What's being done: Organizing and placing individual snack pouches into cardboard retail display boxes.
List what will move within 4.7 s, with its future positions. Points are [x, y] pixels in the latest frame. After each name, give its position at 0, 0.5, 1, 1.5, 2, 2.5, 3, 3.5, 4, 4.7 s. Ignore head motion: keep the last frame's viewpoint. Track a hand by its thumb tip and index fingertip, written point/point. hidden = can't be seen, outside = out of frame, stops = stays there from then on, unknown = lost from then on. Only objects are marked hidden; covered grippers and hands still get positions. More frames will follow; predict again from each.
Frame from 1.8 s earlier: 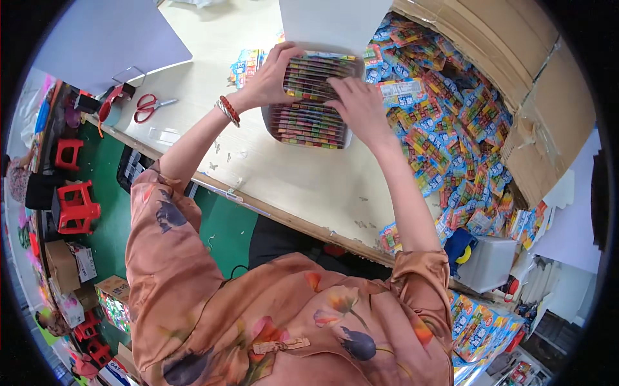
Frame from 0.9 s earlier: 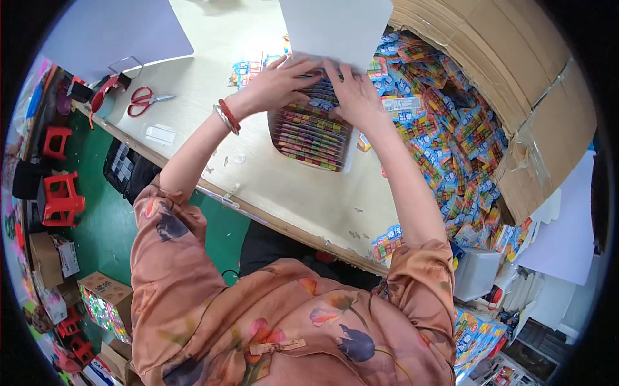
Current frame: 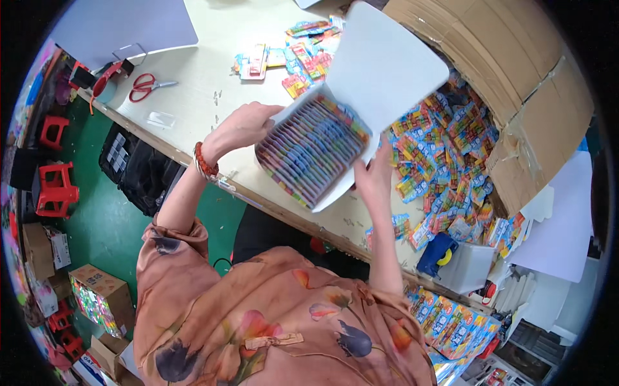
filled blue snack display box: [315, 147] [312, 158] [317, 159] [318, 165] [316, 163] [313, 152] [313, 153] [316, 156] [328, 164] [338, 168]
left hand: [269, 122]/[284, 111] [273, 136]/[277, 121] [271, 150]/[284, 120] [288, 176]/[295, 137] [270, 186]/[279, 153] [303, 208]/[316, 185] [300, 207]/[316, 190] [298, 212]/[311, 190] [313, 134]/[324, 109] [312, 131]/[325, 122]
right hand: [360, 156]/[383, 133] [363, 138]/[360, 139] [338, 111]/[336, 108] [316, 118]/[313, 109] [331, 112]/[336, 108] [349, 177]/[354, 178] [344, 181]/[353, 178] [328, 178]/[375, 167] [370, 128]/[369, 121] [378, 160]/[373, 146]

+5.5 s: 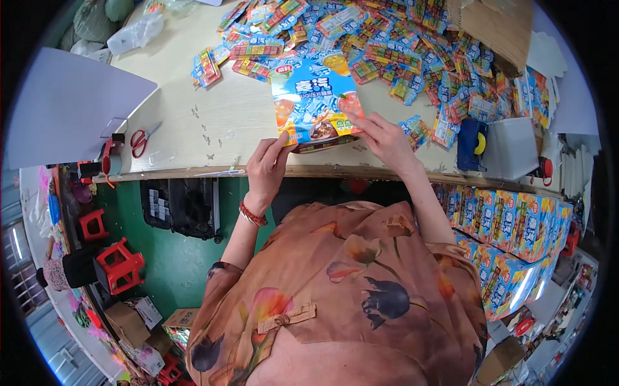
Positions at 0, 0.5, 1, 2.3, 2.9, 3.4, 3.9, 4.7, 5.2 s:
left hand: [290, 147]/[288, 132] [299, 156]/[299, 137] [315, 150]/[327, 138] [321, 145]/[330, 134] [325, 151]/[336, 130] [322, 150]/[335, 131] [320, 153]/[337, 134] [332, 147]/[336, 133] [316, 146]/[307, 113]
right hand: [358, 135]/[347, 113] [355, 145]/[350, 127] [349, 148]/[342, 134] [460, 176]/[458, 175] [335, 142]/[330, 149] [335, 150]/[330, 153] [334, 153]/[330, 155] [360, 161]/[361, 154] [361, 87]/[352, 91]

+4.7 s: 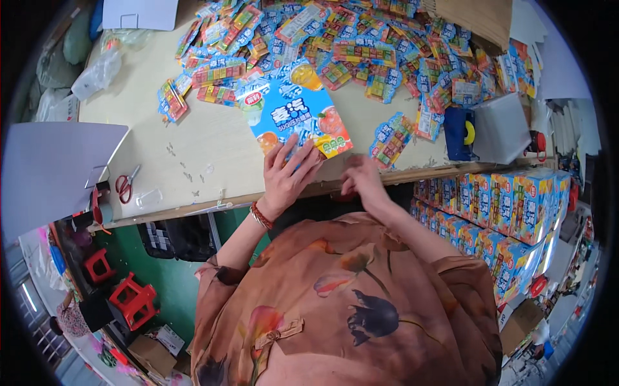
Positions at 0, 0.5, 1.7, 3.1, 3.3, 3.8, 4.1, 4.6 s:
filled blue snack display box: [294, 114] [296, 117] [476, 322] hidden hidden hidden hidden hidden
left hand: [315, 164]/[316, 150] [297, 167]/[281, 136] [409, 192]/[426, 184] [343, 184]/[353, 170] [334, 184]/[345, 168] [302, 167]/[302, 145] [302, 173]/[301, 150] [309, 174]/[312, 151]
right hand: [346, 170]/[346, 161] [334, 95]/[326, 98] [461, 338]/[467, 328] [420, 243]/[420, 242] [404, 244]/[403, 244] [478, 158]/[479, 152] [479, 42]/[511, 45] [504, 53]/[525, 52]

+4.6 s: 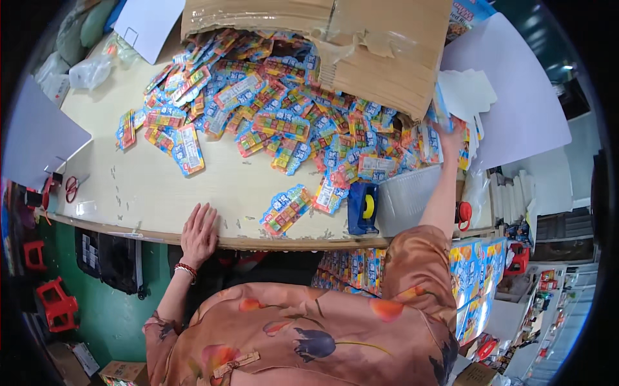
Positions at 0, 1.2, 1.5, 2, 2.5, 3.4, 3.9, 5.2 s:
empty display box with white interior: [440, 108] [190, 181] [182, 183] [185, 188] [189, 187] [157, 183] [141, 192] [153, 188]
clear ribbed plastic tray: hidden hidden hidden hidden hidden [416, 192] [362, 109] [158, 189]
left hand: [211, 230]/[215, 210] [167, 178]/[153, 157] [139, 206]/[138, 168] [198, 215]/[183, 204] [204, 215]/[196, 211] [163, 214]/[154, 201] [159, 187]/[132, 140] [150, 196]/[134, 183]
right hand: [432, 124]/[458, 119] [200, 181]/[205, 174] [230, 148]/[232, 139] [201, 181]/[192, 181] [198, 185]/[191, 182] [411, 195]/[413, 197] [399, 146]/[389, 130] [256, 48]/[264, 51]

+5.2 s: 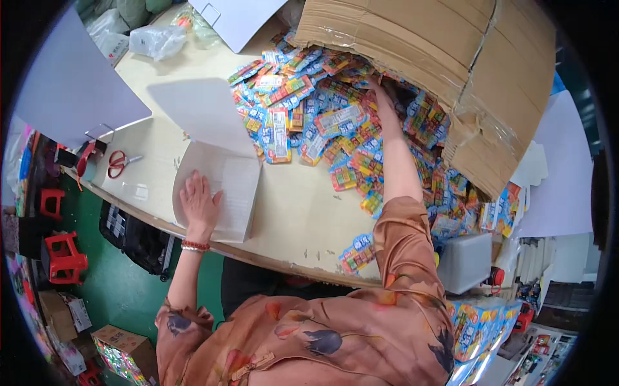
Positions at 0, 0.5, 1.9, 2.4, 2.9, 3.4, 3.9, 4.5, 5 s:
stack of colorful snack pouches: hidden hidden [388, 149] [312, 206] [311, 233] [312, 236] [310, 241] [298, 231] [301, 234]
left hand: [214, 199]/[197, 181] [209, 194]/[196, 168] [338, 183]/[322, 154] [303, 212]/[255, 172] [295, 254]/[276, 205] [298, 251]/[294, 213] [297, 259]/[290, 215] [287, 245]/[281, 212] [289, 245]/[286, 222]
right hand: [353, 74]/[357, 77] [340, 67]/[350, 64] [398, 180]/[405, 178] [334, 220]/[347, 207] [331, 239]/[336, 211] [333, 242]/[333, 211] [344, 228]/[338, 215] [328, 227]/[335, 215] [366, 191]/[361, 185]

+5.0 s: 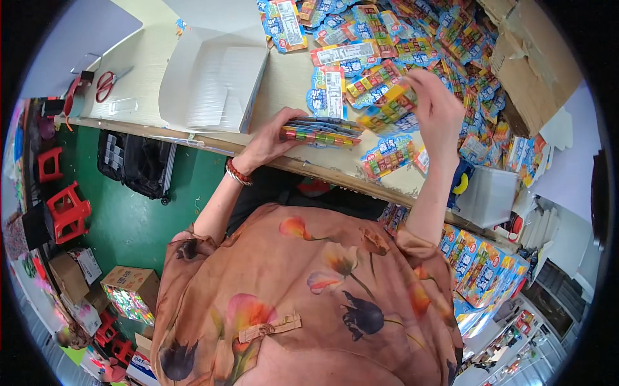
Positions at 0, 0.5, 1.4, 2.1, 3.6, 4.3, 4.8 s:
stack of colorful snack pouches: [322, 131] [322, 136] [320, 131] [315, 146] [319, 139] stops
colorful snack pouch: [389, 156] [389, 156] [389, 156] [389, 156] [389, 156] [397, 160] [399, 118]
left hand: [306, 143]/[306, 115] [308, 145]/[282, 90] [310, 155]/[306, 109] [296, 159]/[298, 118] [301, 154]/[299, 98] [297, 154]/[299, 121] [303, 154]/[308, 123]
right hand: [412, 85]/[409, 75] [284, 101]/[287, 88] [367, 125]/[361, 104] [363, 132]/[354, 124] [351, 138]/[344, 128] [389, 170]/[390, 134] [406, 120]/[401, 89]

